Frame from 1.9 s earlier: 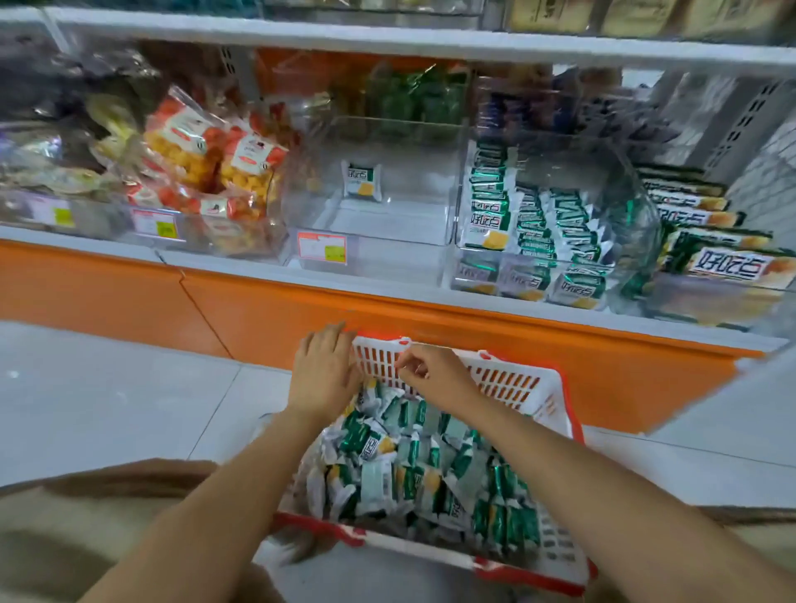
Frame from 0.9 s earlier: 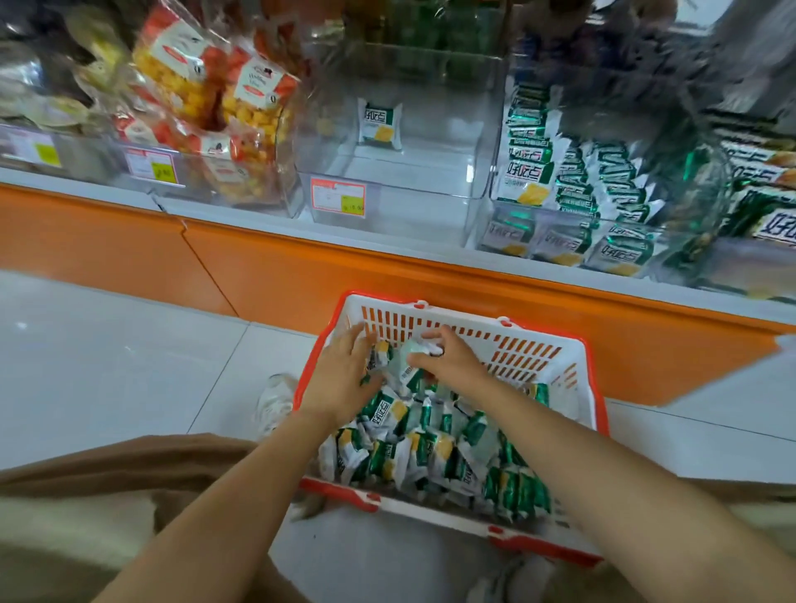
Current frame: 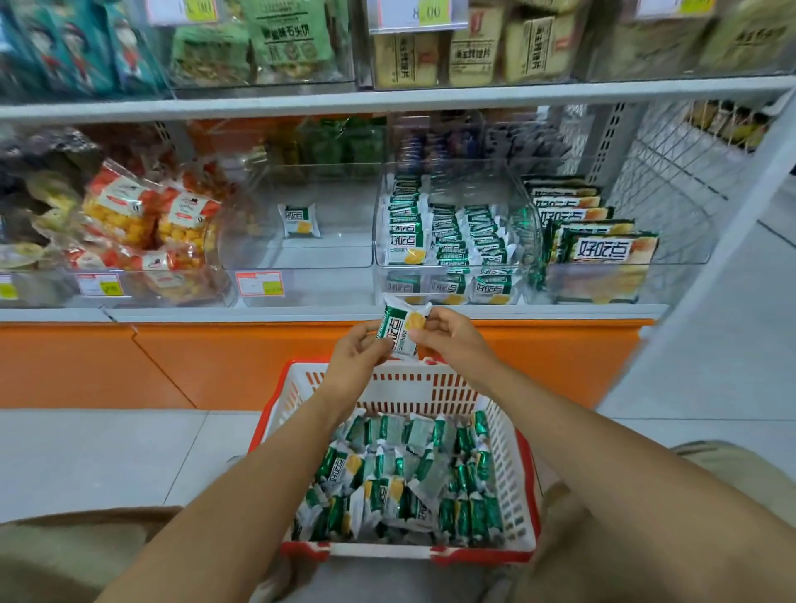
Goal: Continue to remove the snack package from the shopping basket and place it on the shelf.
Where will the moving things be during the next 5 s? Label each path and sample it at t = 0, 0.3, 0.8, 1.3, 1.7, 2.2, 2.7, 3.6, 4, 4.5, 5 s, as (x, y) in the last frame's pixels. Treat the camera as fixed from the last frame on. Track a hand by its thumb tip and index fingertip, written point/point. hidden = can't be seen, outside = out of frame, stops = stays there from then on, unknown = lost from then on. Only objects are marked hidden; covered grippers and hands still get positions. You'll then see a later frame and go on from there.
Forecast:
green and white snack packet: (402, 327) (404, 302) (406, 247) stops
green and white snack packet: hidden hidden hidden hidden hidden hidden (307, 440) (319, 389) (376, 315) (402, 247) (404, 262)
left hand: (388, 344)/(393, 331) (396, 305)/(401, 293) (386, 277)/(373, 233) (381, 287)/(372, 234) (376, 291)/(369, 249) (292, 408)/(284, 386) (276, 430)/(269, 401) (311, 396)/(312, 397) (368, 321)/(363, 320) (380, 267)/(368, 225) (390, 277)/(390, 243)
right hand: (409, 331)/(412, 321) (407, 304)/(408, 281) (404, 247)/(418, 233) (401, 254)/(414, 241) (406, 241)/(407, 228) (332, 392)/(331, 393) (305, 443)/(312, 422) (322, 397)/(332, 382) (384, 315)/(382, 299) (404, 250)/(402, 231) (406, 259)/(403, 245)

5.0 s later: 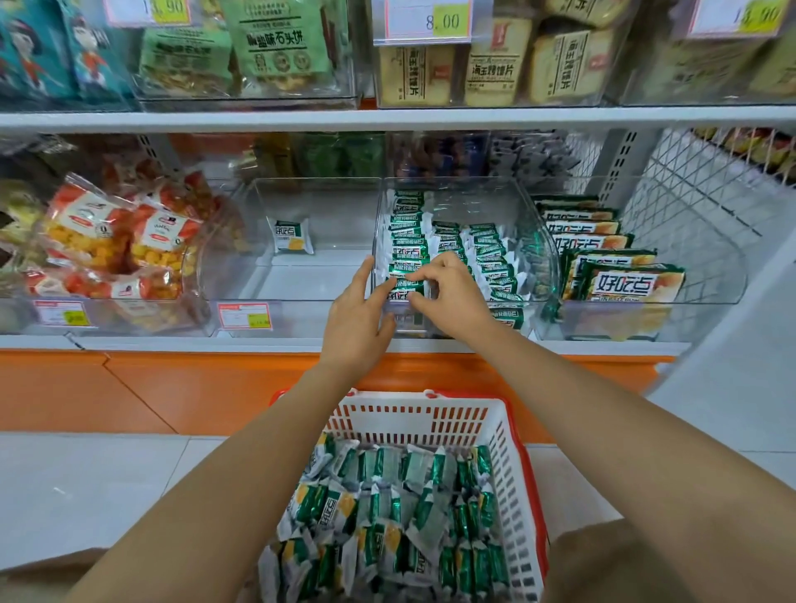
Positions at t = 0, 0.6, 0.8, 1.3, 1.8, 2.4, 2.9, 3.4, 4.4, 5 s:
green and white snack packet: hidden hidden hidden hidden (303, 452) (316, 446) (338, 412) (375, 384) (474, 214) (450, 210)
left hand: (391, 311)/(391, 273) (382, 319)/(382, 275) (339, 342)/(339, 308) (272, 458)/(263, 424) (265, 467)/(264, 426) (269, 450)/(268, 424) (336, 415)/(335, 411) (362, 400)/(363, 399) (405, 232)/(391, 203) (395, 226)/(391, 203)
right hand: (408, 292)/(405, 275) (422, 290)/(413, 264) (385, 325)/(369, 320) (330, 449)/(323, 436) (292, 467)/(295, 453) (324, 441)/(326, 433) (352, 406)/(352, 377) (389, 382)/(394, 366) (482, 212)/(489, 202) (459, 215)/(459, 207)

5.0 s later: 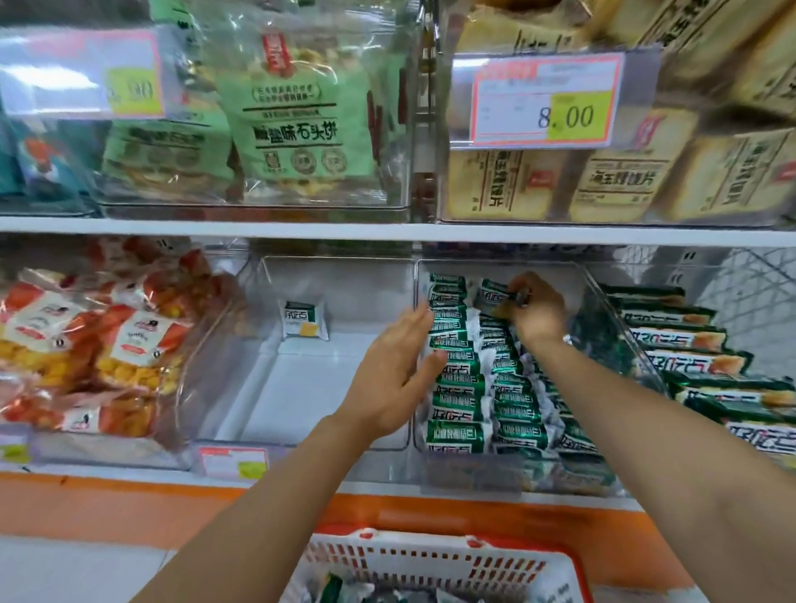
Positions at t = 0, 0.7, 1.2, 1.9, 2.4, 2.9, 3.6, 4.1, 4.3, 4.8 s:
green and white snack packet: hidden hidden hidden hidden outside outside (487, 537) (545, 353) (523, 330) (493, 310)
left hand: (442, 348)/(432, 306) (434, 360)/(429, 320) (424, 502)/(421, 434) (350, 577)/(343, 517) (340, 595)/(343, 526) (363, 591)/(361, 545) (470, 539)/(449, 531) (455, 400)/(435, 342) (454, 390)/(435, 330) (454, 388)/(433, 334)
right hand: (508, 306)/(508, 296) (509, 310)/(507, 293) (497, 413)/(489, 419) outside outside/(401, 594) outside/(428, 570) (496, 548)/(512, 514) (550, 356)/(569, 339) (529, 332)/(543, 317) (495, 319)/(508, 304)

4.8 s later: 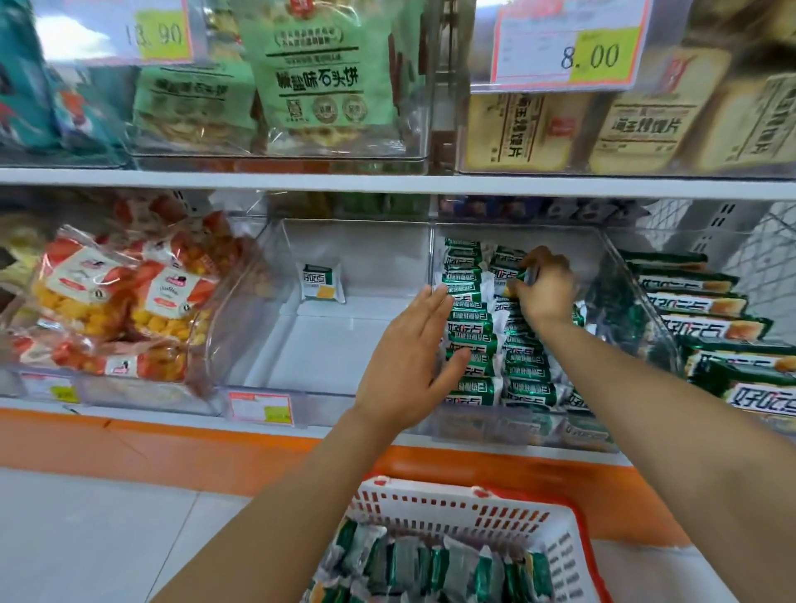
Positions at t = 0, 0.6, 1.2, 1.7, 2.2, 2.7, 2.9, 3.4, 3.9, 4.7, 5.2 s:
green and white snack packet: hidden hidden hidden hidden (396, 560) (415, 569) (418, 555) (441, 533) (520, 415) (511, 288) (511, 288)
left hand: (466, 343)/(447, 293) (459, 342)/(445, 298) (401, 455)/(399, 437) (357, 503)/(351, 466) (347, 525)/(348, 468) (355, 516)/(350, 461) (360, 527)/(362, 508) (433, 545)/(424, 543) (481, 435)/(471, 403) (463, 346)/(436, 300) (462, 350)/(436, 300)
right hand: (510, 283)/(524, 269) (520, 291)/(530, 265) (477, 427)/(466, 419) (422, 547)/(416, 516) (383, 576)/(390, 530) (410, 572)/(414, 540) (410, 561)/(416, 534) (448, 538)/(459, 488) (537, 424)/(545, 394) (515, 292)/(527, 274) (512, 298)/(525, 265)

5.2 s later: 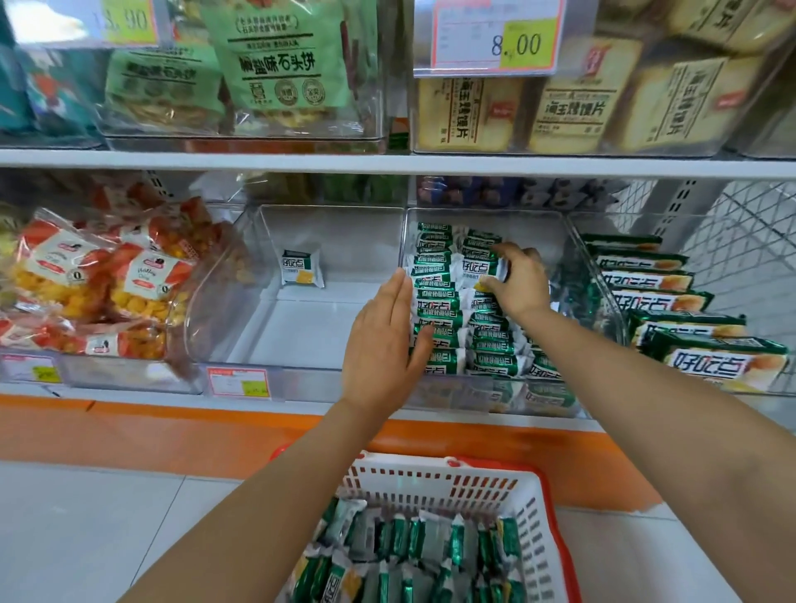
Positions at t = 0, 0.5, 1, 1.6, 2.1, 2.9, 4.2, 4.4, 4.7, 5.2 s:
green and white snack packet: hidden hidden hidden hidden (367, 531) (384, 494) (509, 287) (486, 285) (478, 277) (480, 278)
left hand: (428, 323)/(405, 278) (425, 364)/(406, 325) (375, 470)/(368, 441) (329, 480)/(326, 439) (322, 493)/(323, 447) (392, 509)/(371, 501) (422, 342)/(408, 289) (418, 339)/(408, 289) (414, 338)/(407, 290) (417, 344)/(407, 299)
right hand: (481, 279)/(493, 248) (489, 309)/(483, 301) (427, 461)/(424, 463) (373, 526)/(369, 510) (357, 508)/(358, 505) (416, 470)/(411, 475) (515, 290)/(536, 271) (492, 288)/(510, 270) (478, 287)/(495, 265) (487, 286)/(509, 262)

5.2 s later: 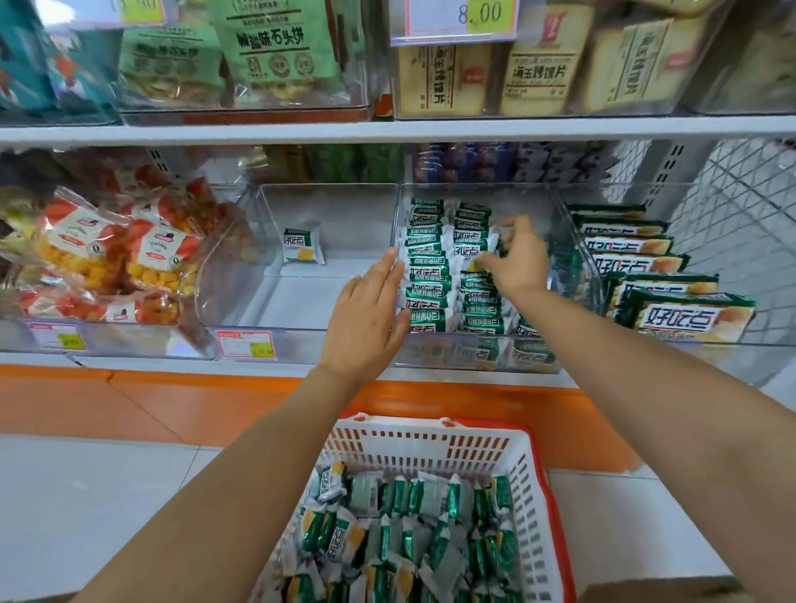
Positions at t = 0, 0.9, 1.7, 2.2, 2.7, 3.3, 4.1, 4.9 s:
green and white snack packet: (366, 492) (366, 492) (360, 490) (357, 494) (361, 475) (371, 436) (505, 273) (475, 263)
left hand: (408, 305)/(399, 265) (345, 446)/(348, 404) (319, 456)/(321, 410) (319, 458)/(321, 410) (332, 462)/(324, 413) (361, 433)/(359, 441) (404, 316)/(399, 277) (411, 308)/(400, 268)
right hand: (477, 255)/(497, 231) (387, 424)/(384, 417) (359, 489)/(365, 472) (363, 491)/(367, 473) (363, 465)/(376, 453) (395, 428)/(395, 419) (513, 269)/(519, 255) (478, 263)/(482, 248)

